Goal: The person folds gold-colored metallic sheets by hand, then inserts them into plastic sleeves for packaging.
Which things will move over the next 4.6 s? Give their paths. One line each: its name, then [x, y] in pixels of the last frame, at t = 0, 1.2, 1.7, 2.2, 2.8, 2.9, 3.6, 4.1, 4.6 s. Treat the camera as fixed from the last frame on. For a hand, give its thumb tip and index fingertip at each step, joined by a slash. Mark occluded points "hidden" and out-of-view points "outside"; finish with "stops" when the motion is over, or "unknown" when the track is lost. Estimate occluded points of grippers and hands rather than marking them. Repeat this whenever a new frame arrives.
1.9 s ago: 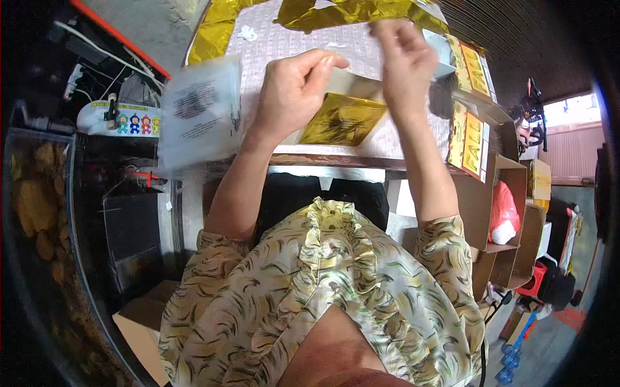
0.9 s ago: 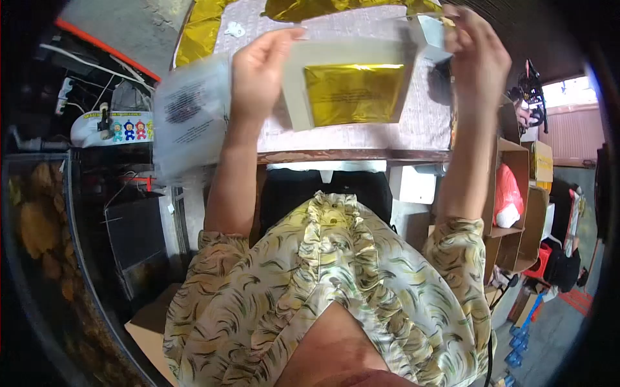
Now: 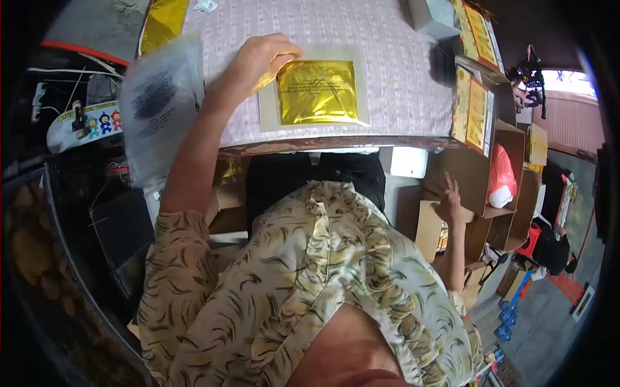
clear sleeve with folded gold foil and card: [316, 90] [313, 87] [314, 84] [315, 83] [300, 83] [307, 82] [313, 83] [300, 91] [133, 255]
left hand: [289, 55]/[294, 51] [264, 53]/[277, 38] [264, 50]/[277, 42] [256, 58]/[275, 49] [287, 77]/[287, 44] [288, 82]/[289, 46] [286, 45]/[281, 36] [242, 70]/[236, 64] [132, 294]/[135, 286]
right hand: [436, 198]/[436, 187] [352, 50]/[341, 23] [355, 47]/[348, 41] [354, 55]/[347, 37] [287, 81]/[300, 40] [300, 81]/[313, 39] [341, 74]/[357, 40] [354, 32]/[346, 32] [235, 66]/[229, 66]

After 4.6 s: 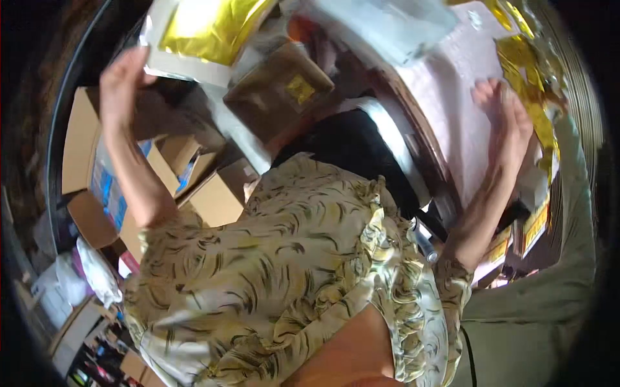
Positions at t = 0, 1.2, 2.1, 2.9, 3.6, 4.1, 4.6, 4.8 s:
gold foil letter A balloon: hidden [545, 101] [535, 91] [547, 102] [570, 121] [571, 131] [565, 120] [530, 116]
left hand: [151, 49]/[160, 48] [291, 136]/[292, 134] [506, 64]/[507, 61] [535, 91]/[539, 89] [525, 101]/[536, 92] [517, 106]/[528, 100] [539, 83]/[537, 96] [537, 64]/[534, 79]
right hand: [504, 92]/[490, 80] [474, 152]/[468, 143] [514, 85]/[516, 80] [565, 93]/[562, 95] unknown

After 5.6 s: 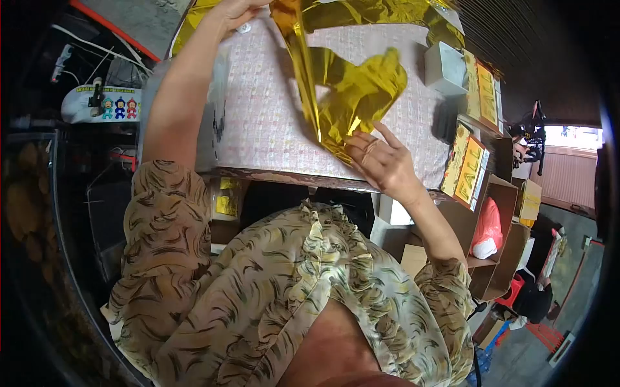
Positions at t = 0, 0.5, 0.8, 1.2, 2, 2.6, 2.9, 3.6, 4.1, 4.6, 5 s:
gold foil letter A balloon: [344, 92] [326, 85] [321, 80] [325, 68] stops
gold foil letter A balloon: [349, 14] [349, 14] [349, 14] [337, 9] [344, 0] outside outside outside outside outside outside
left hand: outside [258, 18]/[256, 10] [278, 21]/[275, 14] outside outside outside outside outside outside outside outside
right hand: [357, 159]/[353, 144] [372, 131]/[367, 120] [374, 124]/[365, 92] [335, 104]/[340, 68] [326, 29]/[335, 10] [321, 12]/outside [320, 12]/outside [319, 16]/[332, 2] [317, 10]/outside [320, 10]/outside [320, 5]/outside

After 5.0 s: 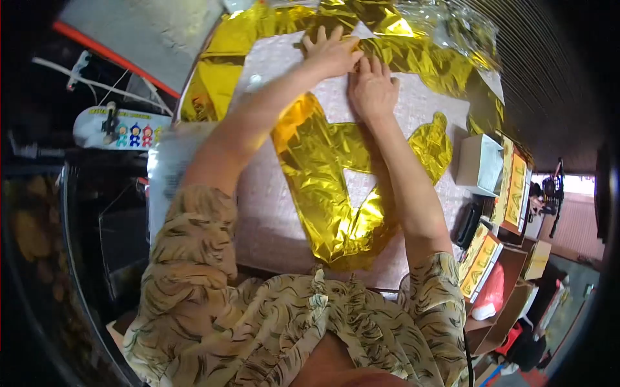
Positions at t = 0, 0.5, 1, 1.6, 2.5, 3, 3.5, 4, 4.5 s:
gold foil letter A balloon: [347, 155] [347, 155] [351, 144] [354, 162] [308, 191] stops
gold foil letter A balloon: [378, 46] [360, 54] stops
gold foil letter L balloon: [221, 58] [221, 58] [221, 58] [221, 58] [221, 58] [251, 51] [250, 54] [251, 53] [247, 48]
left hand: [362, 52]/[356, 35] [336, 60]/[336, 50] [316, 122]/[316, 94] [327, 193]/[328, 158] [253, 92]/[248, 77] [210, 102]/[214, 85] [204, 94]/[203, 91] [186, 67]/[189, 69] [176, 87]/[189, 100]
right hand: [353, 70]/[365, 60] [378, 96]/[385, 70] [353, 198]/[360, 168] [334, 238]/[337, 204] [309, 219]/[306, 183] [301, 227]/[300, 185] [226, 98]/[213, 84] [216, 77]/[220, 72] [200, 106]/[206, 83]

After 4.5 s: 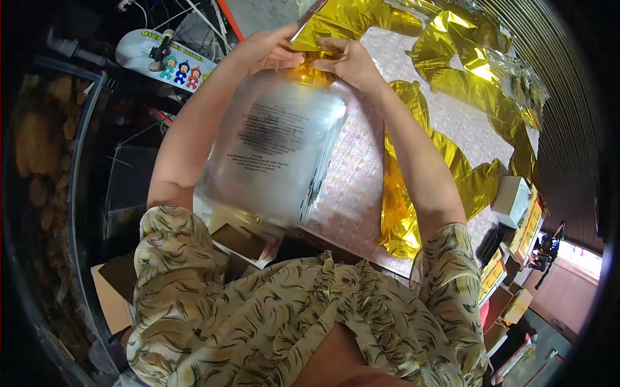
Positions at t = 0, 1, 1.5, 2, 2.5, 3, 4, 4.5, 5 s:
gold foil letter L balloon: [331, 27] [329, 27] [324, 35] [323, 37] [325, 42] [324, 50] [371, 6] [426, 48] [479, 110]
left hand: [298, 31]/[300, 50] [315, 20]/[311, 39] [313, 39]/[305, 52] [315, 50]/[307, 50] [312, 39]/[309, 45] [315, 42]/[312, 48] [338, 31]/[332, 30] unknown
right hand: [313, 60]/[320, 43] [326, 36]/[322, 33] [319, 57]/[313, 47] [311, 62]/[307, 53] [325, 49]/[324, 45] [334, 38]/[339, 47] outside unknown

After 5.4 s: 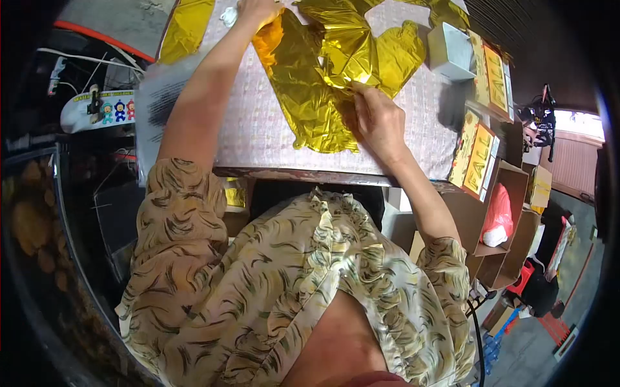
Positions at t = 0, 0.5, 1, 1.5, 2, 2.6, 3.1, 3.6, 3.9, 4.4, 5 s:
gold foil letter L balloon: [347, 44] [336, 58] [325, 88] [330, 72] [347, 67] [347, 56] [320, 73] [309, 96] stops
left hand: [287, 4]/outside [291, 2]/[289, 2] [305, 49]/[300, 27] [303, 47]/[289, 25] [337, 75]/[334, 36] [339, 89]/[337, 49] [314, 59]/[314, 29] [297, 63]/[290, 32] unknown
right hand: [359, 98]/[356, 86] [363, 91]/[365, 80] [331, 130]/[329, 122] [320, 139]/[327, 128] [386, 30]/[397, 27] outside [337, 66]/[342, 38] [325, 94]/[332, 66] [322, 98]/[331, 68] [320, 104]/[326, 75] [320, 106]/[327, 74]

